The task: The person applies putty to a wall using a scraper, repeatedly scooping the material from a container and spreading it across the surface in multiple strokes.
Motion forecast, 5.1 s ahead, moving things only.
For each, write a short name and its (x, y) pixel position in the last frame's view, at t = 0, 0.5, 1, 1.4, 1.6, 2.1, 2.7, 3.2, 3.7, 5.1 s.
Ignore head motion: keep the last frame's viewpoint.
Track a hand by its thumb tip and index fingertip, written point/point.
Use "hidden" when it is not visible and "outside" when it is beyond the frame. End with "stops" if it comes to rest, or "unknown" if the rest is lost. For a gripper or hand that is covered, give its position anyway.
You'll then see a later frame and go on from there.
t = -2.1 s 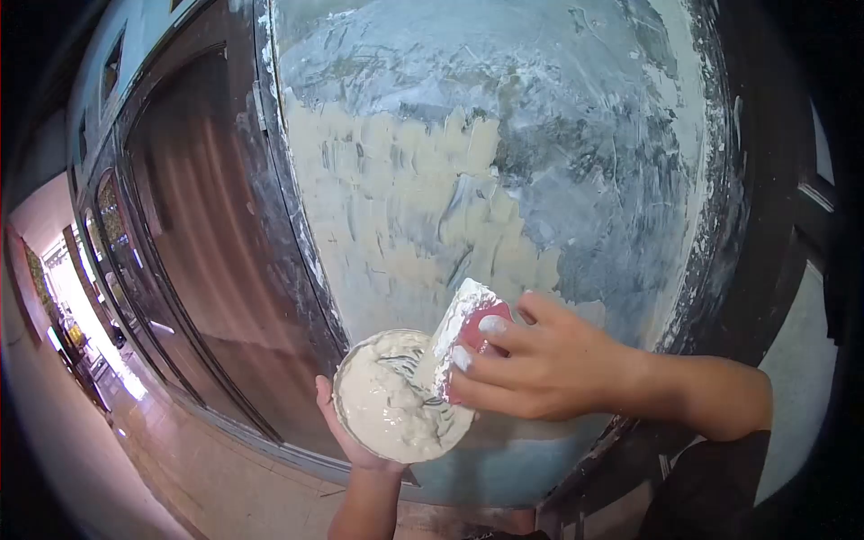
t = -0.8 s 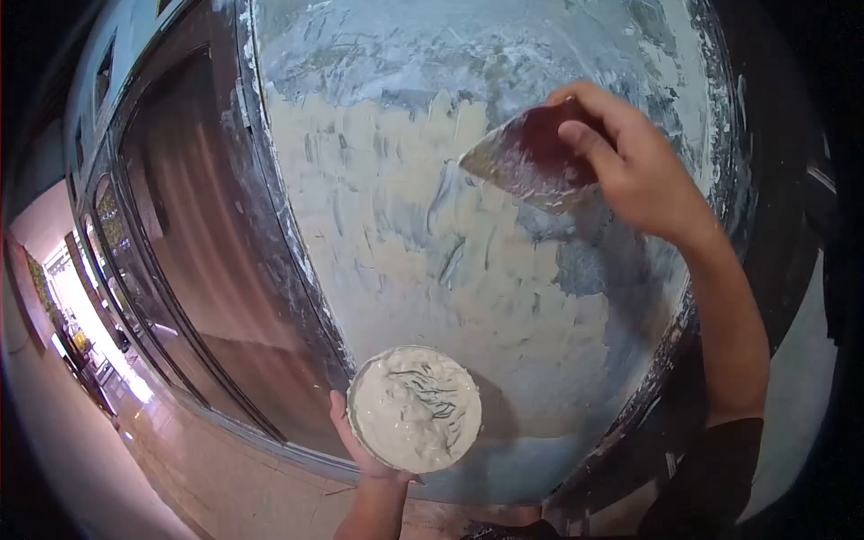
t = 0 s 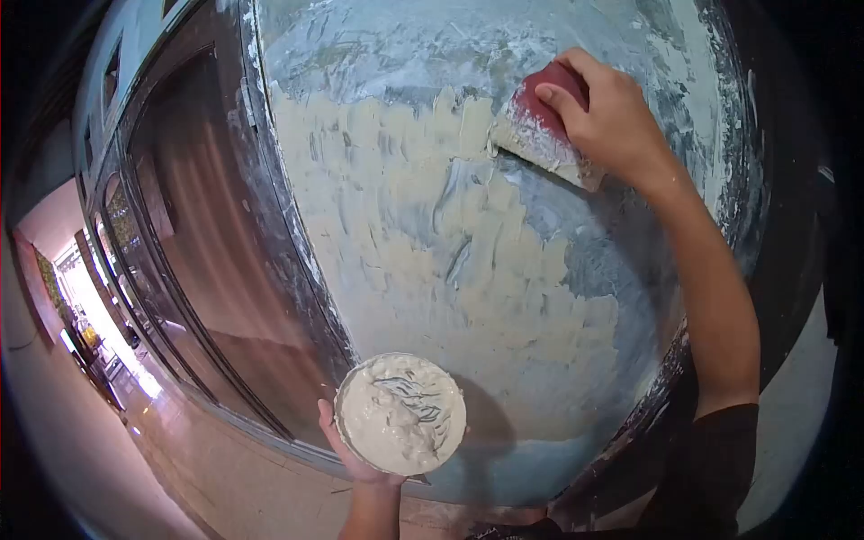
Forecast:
round container of putty: (401, 414) (401, 415) (398, 417) (385, 423) (388, 423) (396, 416) (402, 399) (406, 405) (411, 430) (355, 431)
red putty scraper: (548, 126) (539, 138) (532, 139) (538, 126) (538, 128) (540, 151) (462, 313) (445, 352) (423, 361) (552, 163)
left hand: (318, 402)/(374, 366) (318, 403)/(373, 366) (315, 404)/(373, 367) (304, 413)/(361, 374) (309, 412)/(364, 376) (314, 404)/(368, 367) (315, 375)/(389, 340) (316, 371)/(388, 338) (324, 391)/(399, 362) (282, 405)/(342, 378)
right hand: (545, 86)/(557, 77) (535, 105)/(547, 92) (529, 105)/(541, 89) (538, 89)/(552, 76) (533, 95)/(548, 83) (541, 119)/(556, 104) (522, 293)/(499, 301) (460, 400)/(454, 404) (439, 405)/(424, 406) (564, 144)/(566, 118)

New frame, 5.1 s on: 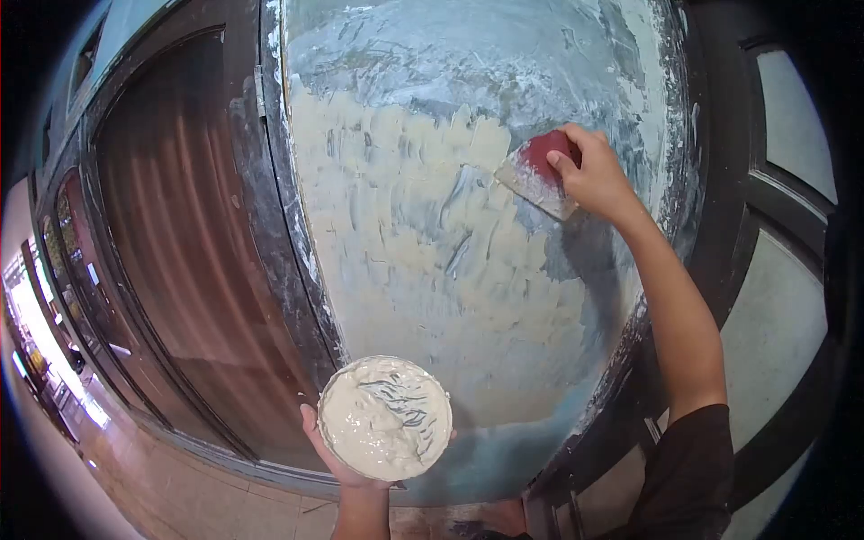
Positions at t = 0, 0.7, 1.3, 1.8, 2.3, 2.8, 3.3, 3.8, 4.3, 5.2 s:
round container of putty: (385, 418) (379, 426) (376, 430) (372, 434) (371, 437) (385, 429) (392, 426) (407, 428) (410, 422) (410, 410)
red putty scraper: (540, 173) (553, 148) (557, 147) (561, 153) (568, 149) (511, 243) (469, 389) (458, 394) (476, 379) (528, 277)
left hand: (300, 406)/(366, 367) (296, 420)/(349, 378) (292, 422)/(354, 380) (288, 424)/(351, 381) (286, 430)/(347, 385) (298, 420)/(363, 378) (307, 413)/(369, 374) (325, 414)/(385, 378) (328, 408)/(386, 375) (338, 398)/(394, 366)
right hand: (552, 159)/(552, 139) (566, 133)/(568, 118) (568, 134)/(572, 119) (573, 137)/(578, 122) (579, 132)/(583, 121) (539, 243)/(528, 226) (488, 434)/(478, 429) (477, 432)/(469, 427) (495, 415)/(483, 407) (560, 280)/(548, 263)

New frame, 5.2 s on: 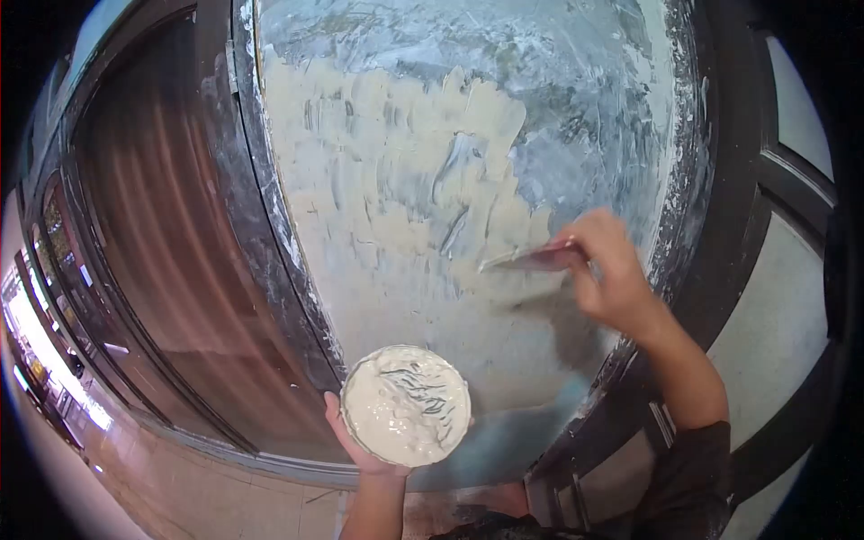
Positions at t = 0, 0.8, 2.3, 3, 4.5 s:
round container of putty: (405, 406) (401, 375) (438, 350) (458, 353) hidden
red putty scraper: (533, 258) (562, 139) (526, 311) (523, 315) (565, 167)
left hand: (326, 396)/(386, 359) (317, 370)/(377, 327) (352, 345)/(415, 296) (370, 347)/(431, 302) unknown
right hand: (569, 261)/(556, 242) (572, 123)/(580, 105) (553, 333)/(545, 337) (546, 344)/(543, 339) (576, 149)/(585, 133)

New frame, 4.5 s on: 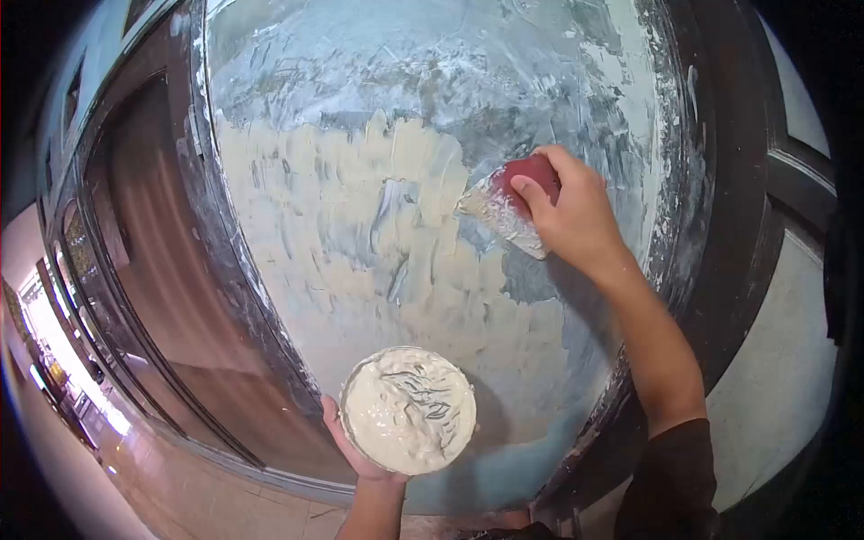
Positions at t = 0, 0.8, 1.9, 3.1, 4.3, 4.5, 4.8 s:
round container of putty: hidden (406, 413) (389, 414) (403, 421) (374, 428) (370, 425) (366, 428)
red putty scraper: (512, 202) (515, 189) (519, 191) (472, 357) (520, 215) (506, 237) (534, 207)
right hand: (522, 180)/(535, 159) (519, 162)/(533, 144) (542, 174)/(539, 161) (492, 377)/(480, 373) (521, 192)/(542, 167) (510, 211)/(529, 189) (533, 180)/(556, 166)

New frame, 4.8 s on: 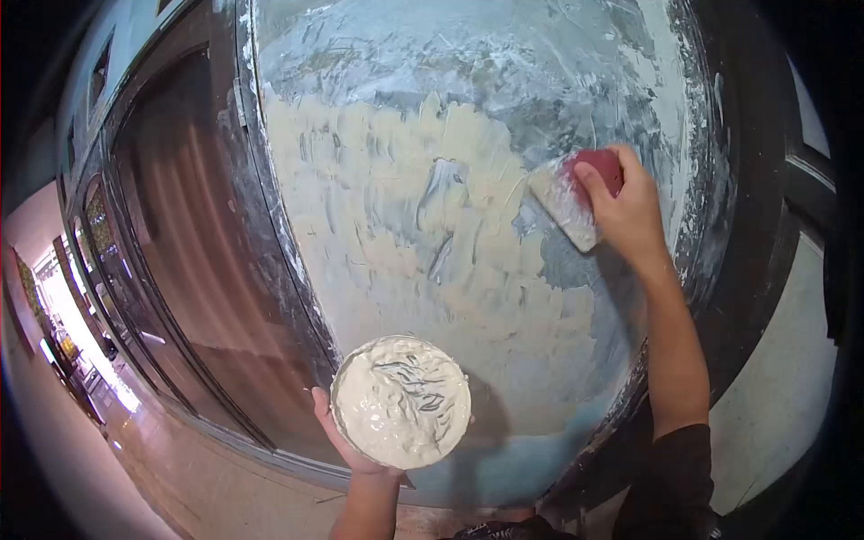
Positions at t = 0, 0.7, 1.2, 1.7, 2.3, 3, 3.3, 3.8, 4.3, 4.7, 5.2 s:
round container of putty: (399, 404) (390, 411) (382, 401) (384, 421) (379, 430) (366, 422) (368, 420) (371, 424) (374, 434) (379, 438) (385, 441)
red putty scraper: (574, 194) (555, 204) (468, 333) (445, 411) (527, 303) (568, 221) (570, 206) (582, 183) (592, 180) (445, 378) (427, 415)
right hand: (575, 168)/(594, 158) (552, 182)/(573, 165) (518, 339)/(487, 341) (469, 444)/(437, 450) (554, 309)/(552, 286) (567, 200)/(587, 190) (566, 186)/(585, 174) (583, 156)/(600, 156) (598, 154)/(610, 153) (490, 398)/(457, 398) (453, 453)/(427, 450)

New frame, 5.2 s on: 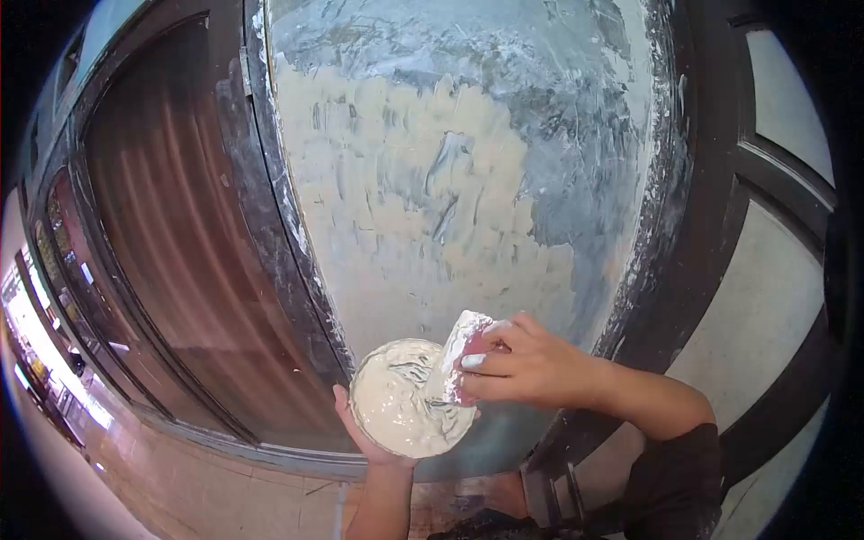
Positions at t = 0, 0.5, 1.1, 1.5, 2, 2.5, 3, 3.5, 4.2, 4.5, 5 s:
round container of putty: (412, 398) (434, 403) (440, 380) (442, 361) (456, 350) (449, 366) (431, 412) (384, 436) (390, 442) stops
red putty scraper: (462, 358) (471, 345) (565, 206) (561, 193) (551, 200) (565, 231) (522, 336) (454, 411) (448, 418) (440, 426) (437, 419)
left hand: (335, 386)/(395, 351) (356, 391)/(413, 358) (368, 372)/(426, 338) (367, 354)/(425, 318) (382, 344)/(442, 305) (374, 364)/(427, 326) (360, 392)/(415, 367) (326, 422)/(370, 401) (339, 429)/(382, 414) (340, 429)/(386, 416) (346, 426)/(391, 415)
right hand: (491, 390)/(468, 390) (494, 371)/(471, 367) (574, 190)/(584, 178) (568, 179)/(577, 167) (557, 188)/(565, 174) (570, 221)/(571, 204) (526, 323)/(527, 317) (463, 434)/(442, 428) (452, 440)/(442, 431) (444, 451)/(433, 442) (443, 448)/(428, 440)

